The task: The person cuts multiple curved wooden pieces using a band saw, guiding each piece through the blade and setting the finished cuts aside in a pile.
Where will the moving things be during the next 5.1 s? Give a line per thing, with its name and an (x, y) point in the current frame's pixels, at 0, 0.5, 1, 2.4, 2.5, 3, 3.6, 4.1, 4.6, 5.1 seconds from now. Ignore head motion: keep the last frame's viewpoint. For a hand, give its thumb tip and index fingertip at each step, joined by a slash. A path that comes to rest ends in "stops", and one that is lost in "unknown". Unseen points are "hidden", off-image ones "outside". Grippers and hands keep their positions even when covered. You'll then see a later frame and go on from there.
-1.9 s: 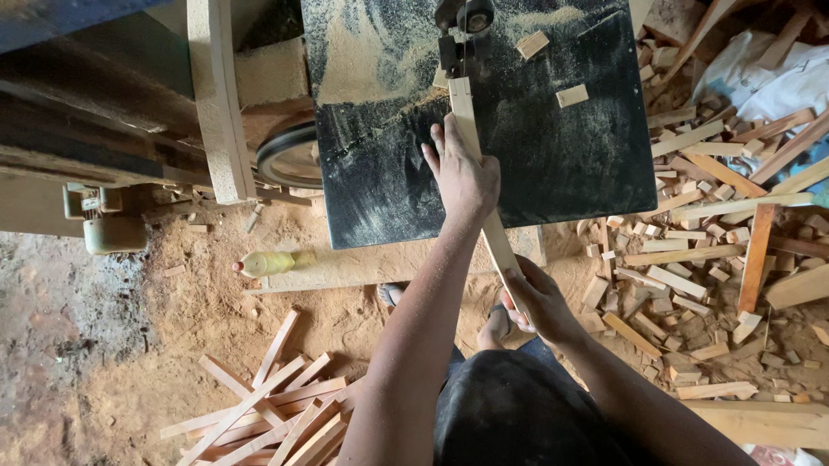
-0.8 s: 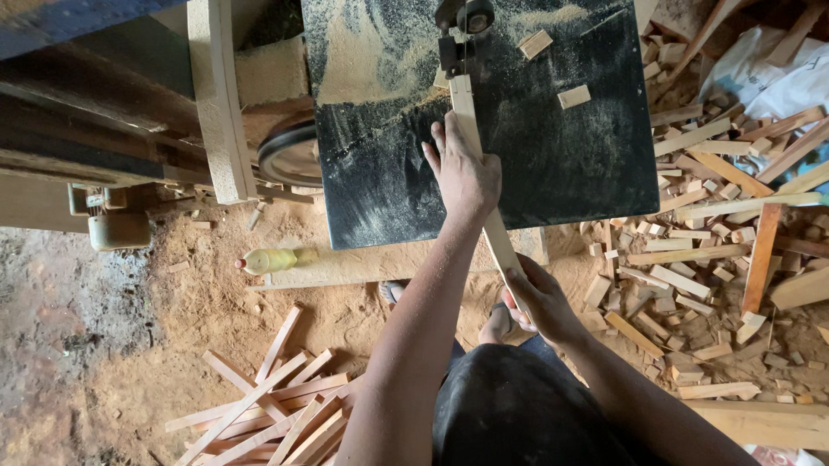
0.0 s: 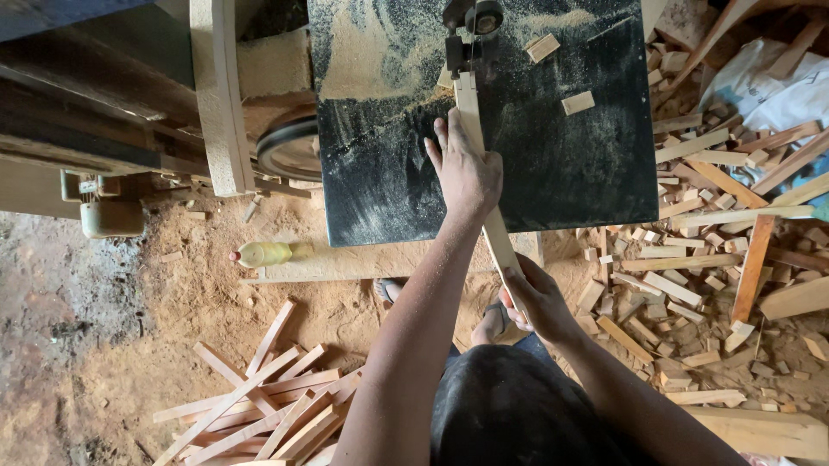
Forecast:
curved wooden piece with notched end: (491, 214) (491, 214) (490, 212) (490, 214) (490, 214) (491, 216) (513, 296) (522, 305) (508, 274) (478, 219)
left hand: (485, 157)/(451, 108) (485, 156)/(451, 108) (484, 154)/(450, 105) (483, 152)/(450, 103) (483, 152)/(451, 103) (484, 149)/(448, 105) (531, 324)/(500, 300) (537, 348)/(512, 327) (501, 256)/(461, 210) (473, 168)/(436, 110)
right hand: (508, 268)/(494, 259) (508, 268)/(495, 258) (507, 266)/(495, 255) (505, 264)/(493, 256) (505, 263)/(492, 258) (507, 266)/(496, 266) (519, 333)/(522, 298) (520, 335)/(524, 300) (526, 351)/(531, 311) (496, 279)/(487, 262)

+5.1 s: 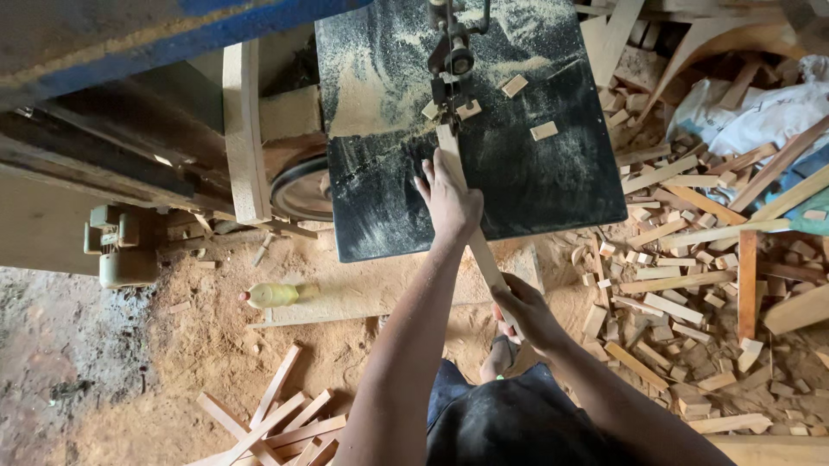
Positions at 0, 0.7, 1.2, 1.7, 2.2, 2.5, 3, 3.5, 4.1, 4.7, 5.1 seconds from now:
curved wooden piece with notched end: (475, 238) (478, 227) (480, 225) (481, 225) (482, 224) (481, 223) (479, 220) (480, 219) (482, 218) (502, 273) (510, 289)
left hand: (468, 195)/(433, 149) (474, 186)/(439, 139) (474, 182)/(442, 137) (475, 184)/(443, 141) (477, 184)/(442, 140) (476, 183)/(442, 139) (474, 179)/(441, 137) (474, 175)/(440, 136) (476, 174)/(441, 132) (506, 278)/(475, 245) (531, 307)/(492, 275)
right hand: (496, 288)/(486, 278) (499, 275)/(487, 276) (499, 272)/(488, 272) (500, 273)/(487, 270) (500, 273)/(489, 269) (501, 272)/(489, 268) (500, 268)/(489, 264) (501, 265)/(488, 262) (502, 264)/(492, 264) (522, 339)/(521, 305) (528, 336)/(527, 302)

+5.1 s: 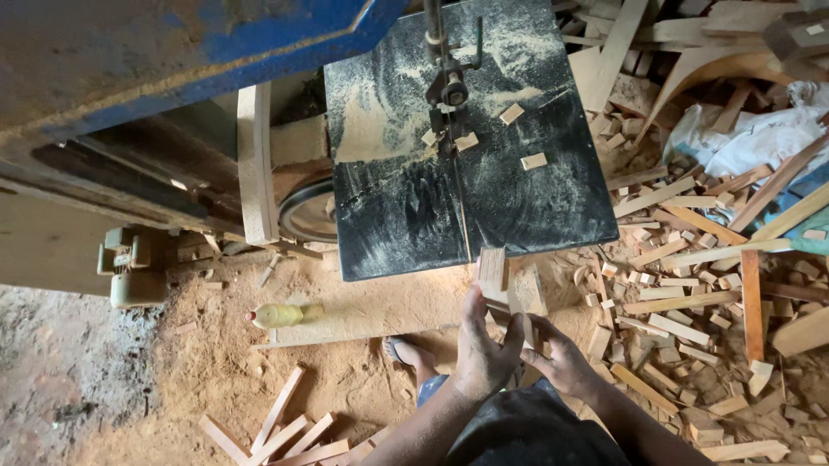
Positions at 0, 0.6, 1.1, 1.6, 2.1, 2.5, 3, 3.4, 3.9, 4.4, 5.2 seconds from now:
curved wooden piece with notched end: (500, 304) (496, 295) (488, 275) (480, 259) (475, 248) stops
left hand: (518, 320)/(479, 288) (491, 265)/(447, 228) (483, 237)/(444, 197) (476, 224)/(440, 182) (474, 218)/(439, 175) (476, 213)/(438, 171) (473, 215)/(437, 172) (475, 213)/(438, 171) (475, 214)/(437, 172) (472, 212)/(436, 171) (469, 209)/(431, 169)
right hand: (521, 352)/(520, 319) (527, 366)/(521, 334) (497, 339)/(509, 308) (492, 324)/(496, 285) (490, 316)/(494, 278) (488, 313)/(492, 275) (488, 313)/(494, 274) (490, 313)/(495, 277) (491, 313)/(495, 281) (486, 309)/(491, 277) (483, 309)/(489, 281)

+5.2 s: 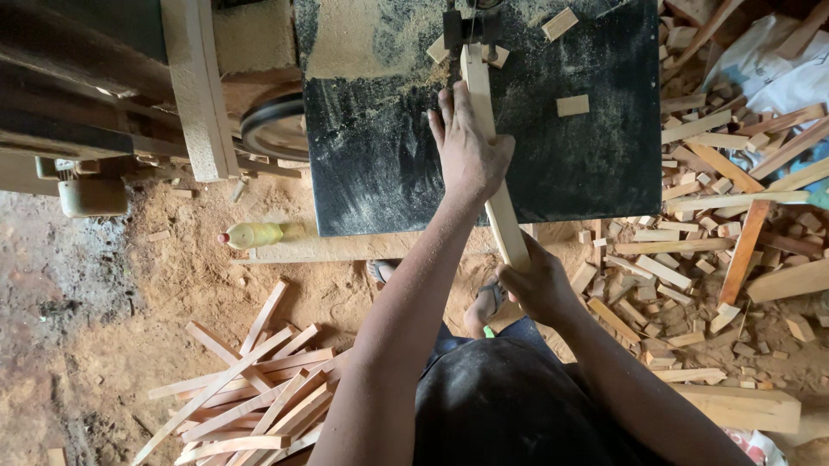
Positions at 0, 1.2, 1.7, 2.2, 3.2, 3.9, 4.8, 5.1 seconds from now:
curved wooden piece with notched end: (496, 189) (496, 188) (497, 183) (513, 209) (554, 327) (610, 443) (585, 378) (560, 326)
left hand: (498, 141)/(453, 80) (499, 139)/(455, 77) (499, 133)/(458, 71) (516, 162)/(471, 105) (568, 398)/(547, 355) outside (588, 461)/(590, 389) (559, 414)/(571, 338)
right hand: (500, 268)/(509, 231) (502, 265)/(511, 232) (503, 259)/(513, 230) (515, 290)/(529, 252) (529, 312)/(529, 291) (503, 326)/(489, 296) (552, 371)/(532, 344) (537, 334)/(532, 305)

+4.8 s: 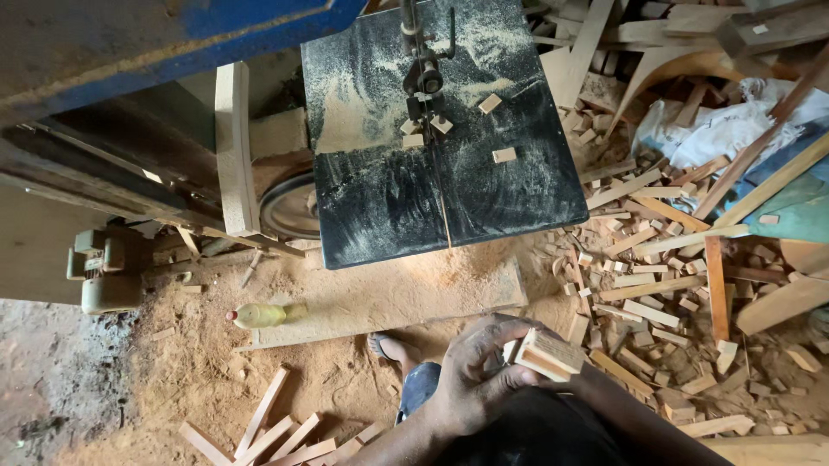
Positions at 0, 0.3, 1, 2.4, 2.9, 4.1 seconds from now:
curved wooden piece with notched end: (541, 356) (518, 325) (562, 343) (513, 175) (557, 205) (338, 370)
small wooden offcut: (442, 124) (442, 124) (442, 124) (425, 167) hidden hidden
small wooden offcut: (409, 127) (409, 127) (404, 146) hidden hidden hidden
left hand: (537, 380)/(530, 329) (508, 346)/(513, 301) (402, 168)/(407, 140) (435, 211)/(426, 174) (545, 243)/(557, 217) (340, 374)/(335, 365)
right hand: (525, 378)/(505, 361) (510, 358)/(503, 334) (556, 384)/(569, 359) (546, 222)/(546, 183) (588, 260)/(603, 218) (505, 342)/(508, 348)

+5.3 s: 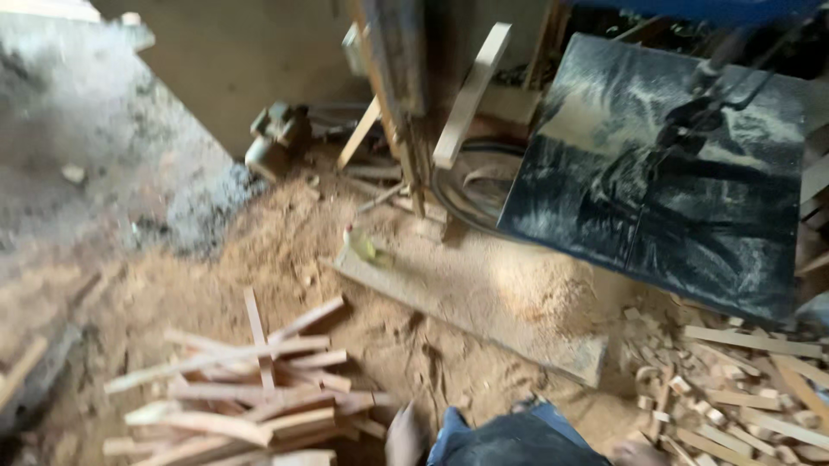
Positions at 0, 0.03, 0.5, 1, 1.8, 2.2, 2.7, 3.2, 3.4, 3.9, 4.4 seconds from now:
curved wooden piece: (477, 96) (477, 96) (523, 94) (524, 135) (666, 314) (680, 300) (744, 288) (785, 255) (789, 249) stops
left hand: (445, 404)/(431, 381) (448, 385)/(435, 360) (515, 146)/(485, 129) (513, 174)/(510, 182) (589, 286)/(616, 262) (596, 267)/(612, 214) (658, 239)/(665, 214) (689, 212)/(695, 187) (693, 211)/(696, 187) (693, 209)/(697, 185) (697, 204)/(700, 181)

